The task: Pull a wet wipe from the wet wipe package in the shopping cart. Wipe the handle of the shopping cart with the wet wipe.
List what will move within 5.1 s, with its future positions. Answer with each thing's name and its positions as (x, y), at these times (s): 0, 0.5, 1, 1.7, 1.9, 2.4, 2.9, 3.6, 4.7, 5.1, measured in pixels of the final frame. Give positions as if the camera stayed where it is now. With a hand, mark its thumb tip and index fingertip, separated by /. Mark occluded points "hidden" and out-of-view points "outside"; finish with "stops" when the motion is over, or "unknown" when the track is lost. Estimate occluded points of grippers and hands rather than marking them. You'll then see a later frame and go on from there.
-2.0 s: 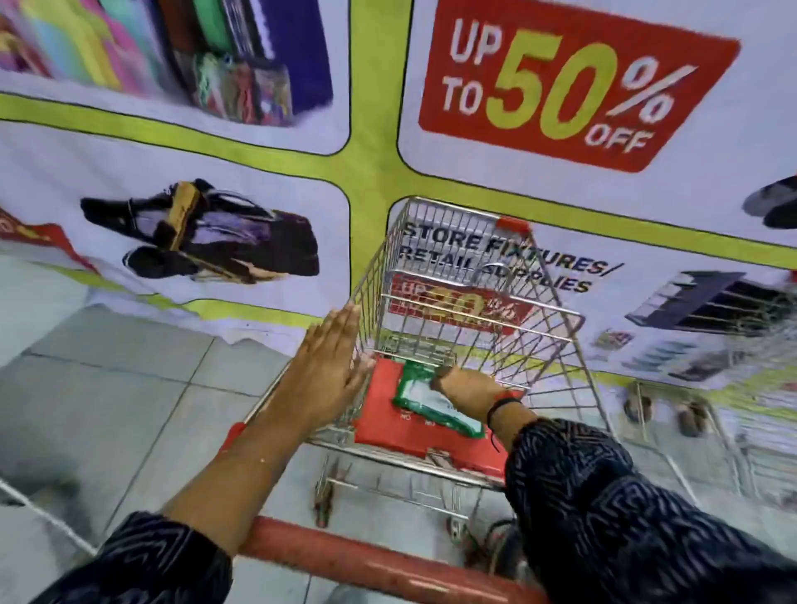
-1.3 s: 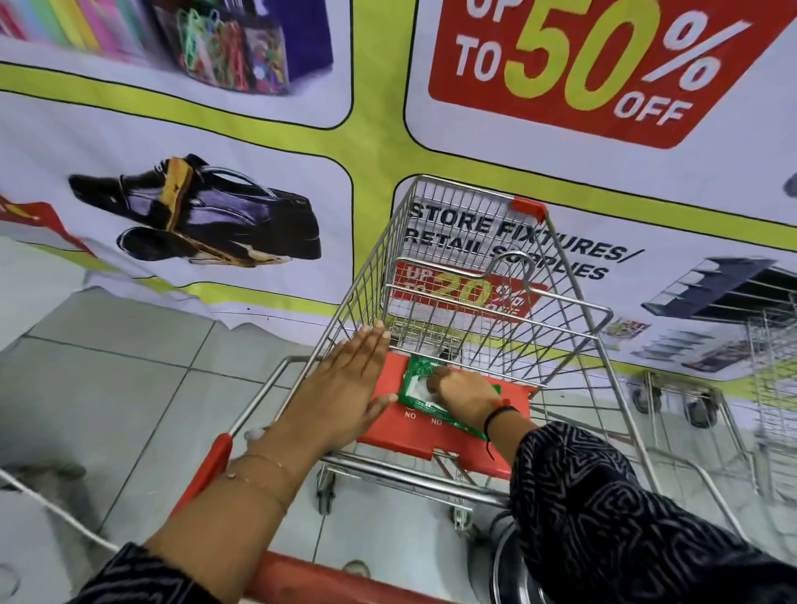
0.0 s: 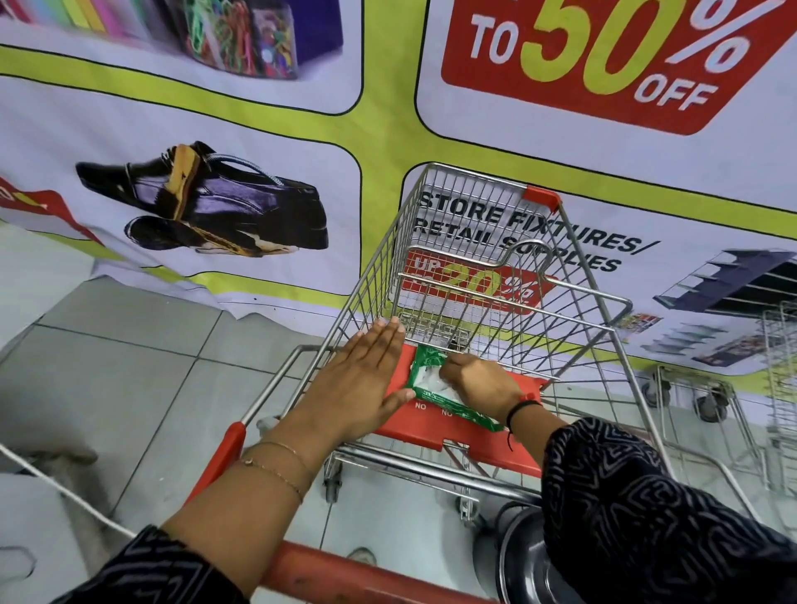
white wet wipe: (436, 377) (482, 344) (553, 543) (414, 568) (414, 551) hidden hidden hidden outside outside
left hand: (416, 383)/(403, 319) (419, 355)/(410, 303) (528, 492)/(561, 496) (261, 461)/(275, 450) (262, 453)/(283, 440) (224, 469)/(289, 456) (232, 477)/(285, 439) (222, 471)/(283, 422) (262, 486)/(292, 433) (258, 488)/(290, 434)
right hand: (456, 375)/(444, 373) (499, 316)/(500, 330) (566, 472)/(563, 485) (430, 521)/(421, 526) (413, 550)/(407, 532) outside/(282, 513) outside/(296, 514) outside/(343, 530) outside/(610, 594) outside/(524, 582)

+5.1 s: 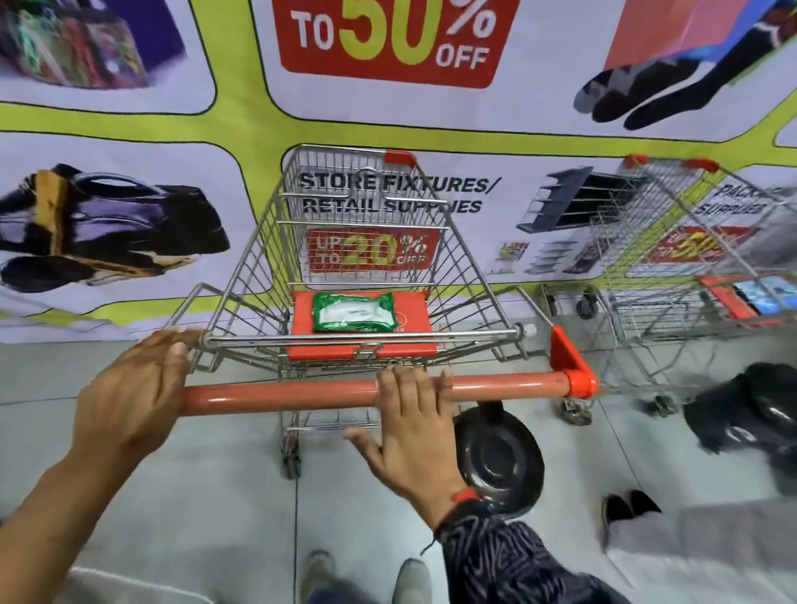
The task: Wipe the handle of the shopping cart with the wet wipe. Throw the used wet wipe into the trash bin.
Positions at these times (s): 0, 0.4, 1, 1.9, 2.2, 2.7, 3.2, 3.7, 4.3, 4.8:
white wet wipe: (481, 415) (532, 392) (474, 394) (381, 398) (538, 381) (579, 343) (651, 505) (564, 508) (545, 498) (557, 530)
left hand: (176, 343)/(201, 331) (171, 334)/(198, 326) (156, 339)/(202, 323) (186, 353)/(203, 330) (190, 353)/(203, 334) (465, 378)/(451, 337) (602, 393)/(608, 354) (619, 381)/(579, 379) (633, 373)/(640, 333) (641, 372)/(636, 337)
right hand: (362, 397)/(396, 382) (521, 377)/(539, 372) (464, 374)/(486, 386) (381, 392)/(397, 369) (538, 382)/(548, 358) (627, 328)/(591, 333) (698, 506)/(674, 491) (582, 509)/(582, 511) (564, 516)/(560, 519) (581, 544)/(574, 548)

